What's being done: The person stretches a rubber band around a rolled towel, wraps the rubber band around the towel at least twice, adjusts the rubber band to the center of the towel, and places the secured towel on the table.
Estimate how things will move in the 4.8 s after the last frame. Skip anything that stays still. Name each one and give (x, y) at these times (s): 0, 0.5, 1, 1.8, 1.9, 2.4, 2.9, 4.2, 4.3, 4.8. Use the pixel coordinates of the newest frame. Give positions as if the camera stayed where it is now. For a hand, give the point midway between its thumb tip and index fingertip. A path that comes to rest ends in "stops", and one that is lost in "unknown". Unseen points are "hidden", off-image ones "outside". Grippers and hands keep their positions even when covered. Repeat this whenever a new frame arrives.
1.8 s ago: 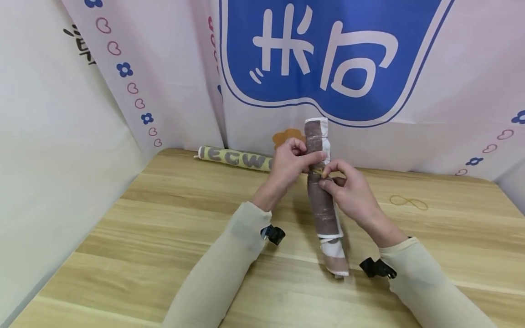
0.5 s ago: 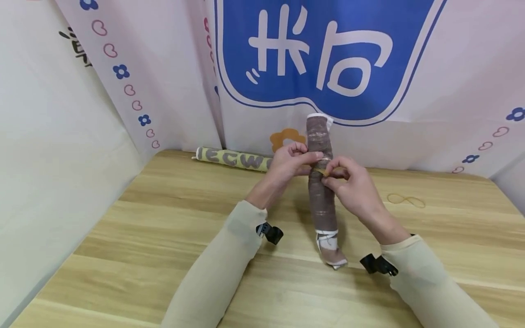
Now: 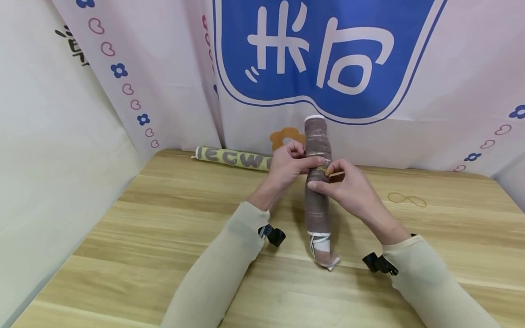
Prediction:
brown rolled towel: (317, 191) (326, 189) (323, 187) (328, 182) (326, 183) (328, 188) stops
right hand: (312, 179) (319, 181) (317, 178) (326, 175) (325, 176) (317, 180) (318, 182) (316, 182) (316, 181) (319, 177)

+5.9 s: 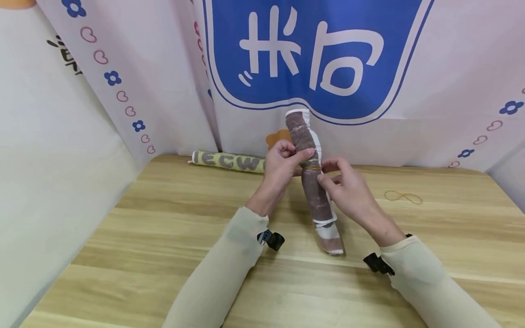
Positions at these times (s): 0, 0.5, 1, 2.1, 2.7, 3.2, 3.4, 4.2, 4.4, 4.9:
brown rolled towel: (314, 182) (321, 178) (344, 174) (373, 165) (386, 165) (391, 168) (391, 172) stops
yellow lettered rolled towel: (233, 161) (233, 161) (233, 161) (235, 163) (235, 164) (235, 163) (235, 164) (234, 167) (234, 168) (236, 171)
yellow rubber band: (311, 167) (316, 167) (336, 166) (366, 166) (379, 165) (381, 169) (381, 172) stops
left hand: (297, 150) (297, 150) (281, 158) (254, 163) (246, 164) (250, 164) (249, 166) (250, 168) (250, 169) (253, 173)
right hand: (313, 170) (313, 174) (336, 172) (364, 165) (380, 163) (382, 165) (382, 168) (380, 171) (384, 168) (398, 177)

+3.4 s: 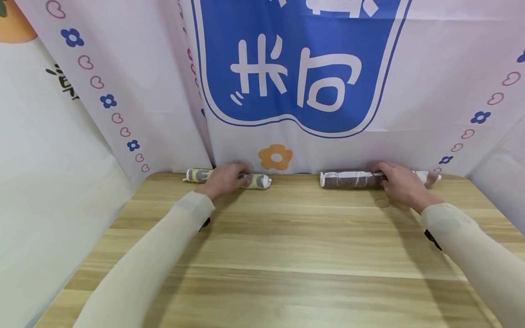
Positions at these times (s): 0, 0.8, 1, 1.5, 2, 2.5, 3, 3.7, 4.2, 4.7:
yellow lettered rolled towel: (229, 178) (228, 180) (228, 181) (230, 185) (229, 187) (232, 188) (236, 191) (246, 194) (249, 199) (254, 204)
yellow rubber band: (385, 201) (385, 201) (385, 201) (385, 201) (387, 203) (386, 202) (396, 195) (392, 188) (366, 188) (345, 189)
left hand: (243, 179) (244, 181) (244, 181) (247, 186) (247, 184) (249, 186) (255, 186) (265, 189) (270, 194) (276, 197)
right hand: (369, 176) (368, 179) (371, 176) (385, 184) (384, 202) (389, 200) (392, 192) (388, 186) (357, 181) (339, 180)

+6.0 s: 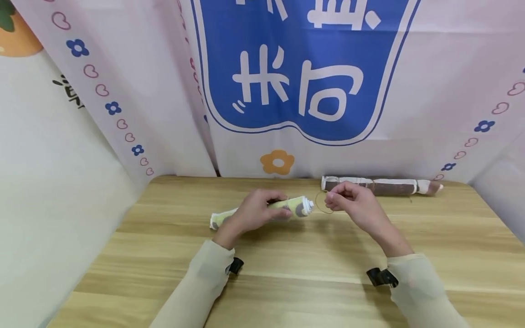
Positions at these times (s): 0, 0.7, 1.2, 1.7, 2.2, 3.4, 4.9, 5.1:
yellow lettered rolled towel: (261, 213) (267, 211) (269, 214) (266, 212) (268, 213) (266, 209) (267, 204) (267, 204)
yellow rubber band: (324, 202) (328, 201) (322, 197) (319, 203) (311, 206) (303, 199) stops
left hand: (285, 209) (288, 206) (290, 209) (290, 203) (294, 199) (286, 192) (283, 185) (282, 185)
right hand: (322, 196) (321, 197) (311, 190) (306, 194) (303, 197) (302, 205) (305, 212) (303, 214)

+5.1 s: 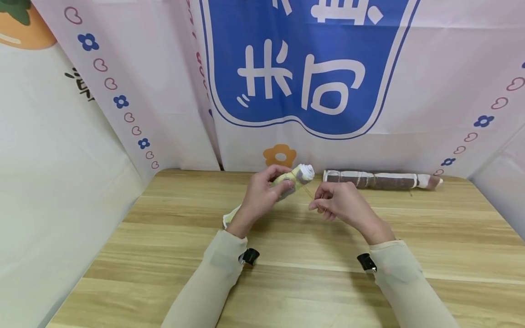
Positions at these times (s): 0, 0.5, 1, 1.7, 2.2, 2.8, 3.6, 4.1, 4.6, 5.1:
yellow rubber band: (306, 190) (294, 190) (290, 187) (293, 189) (294, 181) (298, 181) (300, 186) (301, 194) (304, 198) (304, 200)
left hand: (285, 177) (278, 175) (278, 177) (277, 175) (276, 173) (283, 174) (288, 184) (292, 193) (296, 197) (295, 197)
right hand: (305, 206) (292, 207) (279, 207) (289, 181) (289, 186) (295, 186) (296, 183) (295, 188) (293, 199) (291, 199)

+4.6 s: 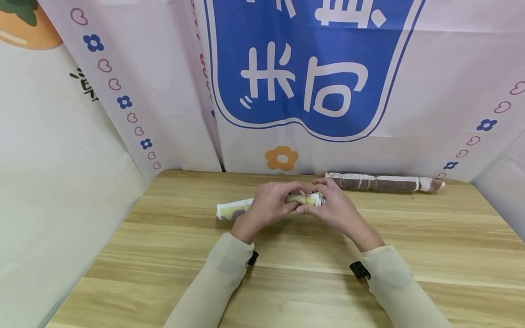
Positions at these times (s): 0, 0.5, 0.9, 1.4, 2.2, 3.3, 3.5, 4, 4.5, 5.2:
yellow lettered rolled towel: (271, 205) (270, 206) (269, 200) (271, 197) (274, 192) (265, 193) stops
yellow rubber band: (306, 200) (306, 202) (308, 199) (304, 194) (303, 185) (289, 190) (288, 190) (288, 188) (289, 184) (297, 180)
left hand: (298, 198) (297, 199) (290, 191) (288, 182) (285, 173) (276, 170) stops
right hand: (295, 200) (293, 201) (298, 196) (302, 199) (307, 201) (284, 218) (282, 216) (277, 206) (284, 195) (296, 182)

